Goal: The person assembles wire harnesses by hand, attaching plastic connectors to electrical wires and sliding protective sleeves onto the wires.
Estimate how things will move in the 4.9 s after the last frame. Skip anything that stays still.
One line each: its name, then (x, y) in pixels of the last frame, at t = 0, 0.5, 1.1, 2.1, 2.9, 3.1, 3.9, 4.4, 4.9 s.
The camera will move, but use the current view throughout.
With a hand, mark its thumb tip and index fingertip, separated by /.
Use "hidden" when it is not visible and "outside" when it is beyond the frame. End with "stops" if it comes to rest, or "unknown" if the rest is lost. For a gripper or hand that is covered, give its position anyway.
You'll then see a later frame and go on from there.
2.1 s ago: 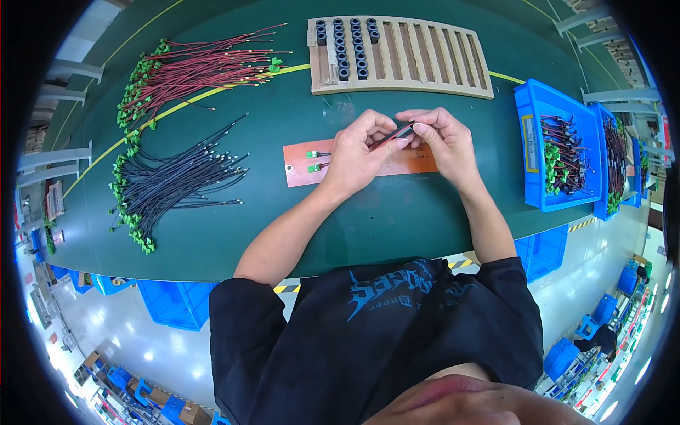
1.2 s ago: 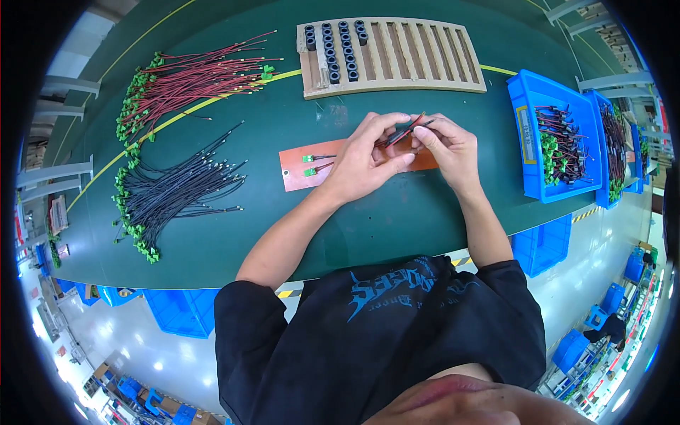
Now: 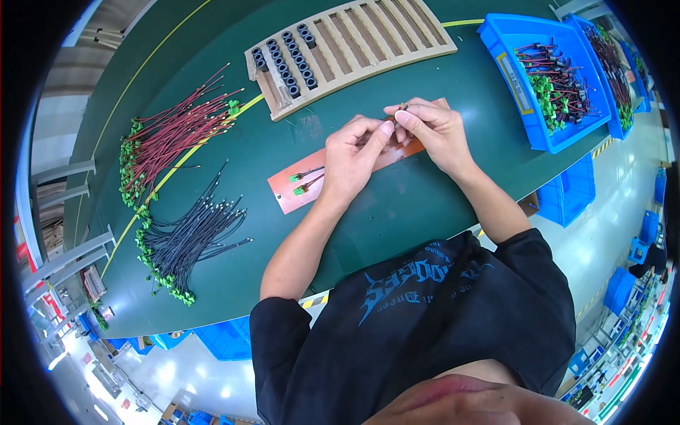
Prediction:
left hand: (389, 128)/(391, 132) (387, 129)/(390, 132) (388, 128)/(391, 134) (346, 117)/(363, 115) (381, 153)/(374, 143) (382, 153)/(374, 145) (386, 157)/(376, 138) (386, 149)/(383, 136) (420, 131)/(415, 129)
right hand: (399, 116)/(387, 114) (397, 117)/(383, 116) (397, 116)/(394, 131) (404, 127)/(416, 130) (412, 127)/(425, 132) (415, 125)/(427, 130) (426, 120)/(439, 127) stops

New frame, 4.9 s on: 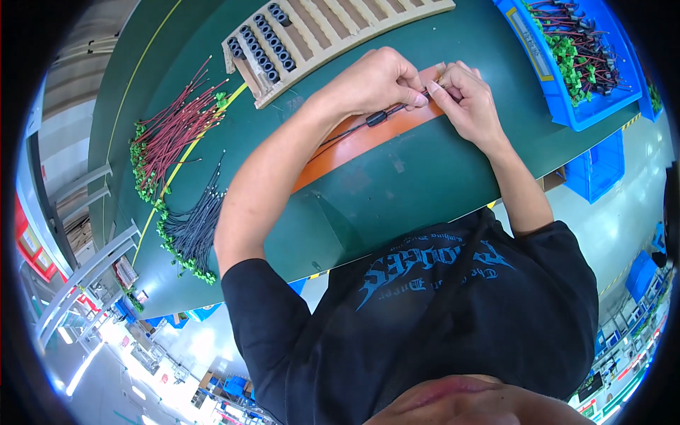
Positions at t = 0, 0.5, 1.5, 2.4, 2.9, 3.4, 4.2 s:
left hand: (421, 100)/(416, 97) (422, 87)/(414, 83) (390, 118)/(388, 101) (385, 116)/(379, 97) (378, 130)/(379, 112) (332, 117)/(336, 102) (367, 129)/(359, 110)
right hand: (429, 86)/(445, 93) (428, 73)/(443, 81) (434, 76)/(437, 74) (423, 88)/(426, 87) (419, 79)/(415, 81) (424, 81)/(430, 81) (425, 79)/(433, 80)

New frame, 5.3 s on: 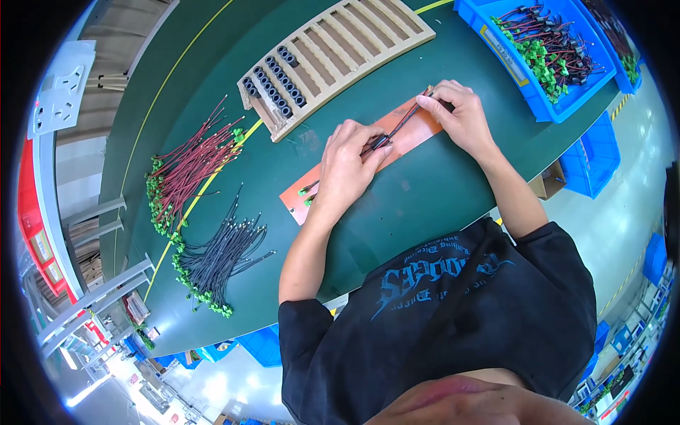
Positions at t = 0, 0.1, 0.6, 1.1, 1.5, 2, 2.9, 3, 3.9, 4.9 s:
red and black wire harness with black sleeve and green connectors: (378, 142) (378, 142) (379, 144) (378, 144) (373, 146) (375, 147) (369, 145) (368, 145) (382, 158) (371, 143)
left hand: (386, 151)/(380, 137) (386, 150)/(382, 137) (386, 151)/(382, 140) (386, 149)/(379, 138) (383, 149)/(371, 139) (387, 155)/(382, 133) (366, 137)/(377, 135) (362, 134)/(377, 136) (380, 146)/(392, 162) (367, 138)/(382, 140)
right hand: (420, 101)/(430, 103) (422, 104)/(425, 107) (411, 105)/(420, 118) (419, 90)/(412, 92) (412, 122)/(405, 106) (418, 91)/(396, 99) (419, 93)/(409, 110) (419, 96)/(408, 113) (408, 111)/(427, 121) (392, 91)/(380, 94)

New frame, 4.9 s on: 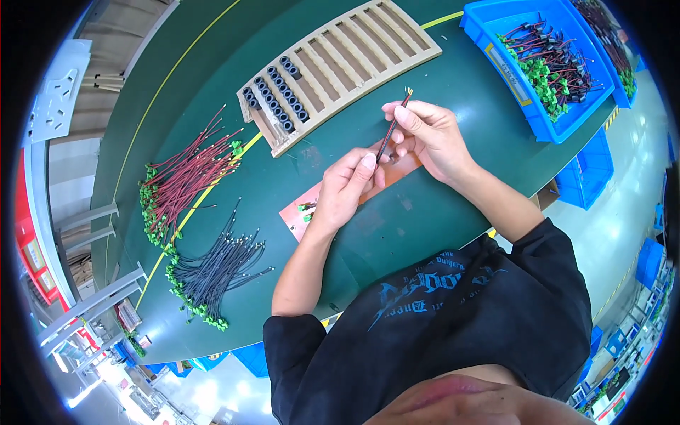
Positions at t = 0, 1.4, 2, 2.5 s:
red and black wire harness with black sleeve and green connectors: (375, 163) (378, 165) (370, 160) (359, 173)
left hand: (371, 158)/(385, 159) (376, 161)/(387, 163) (368, 158)/(380, 153) (356, 189)/(335, 135)
right hand: (399, 111)/(386, 113) (412, 111)/(398, 103) (417, 104)/(402, 95) (384, 138)/(368, 154)

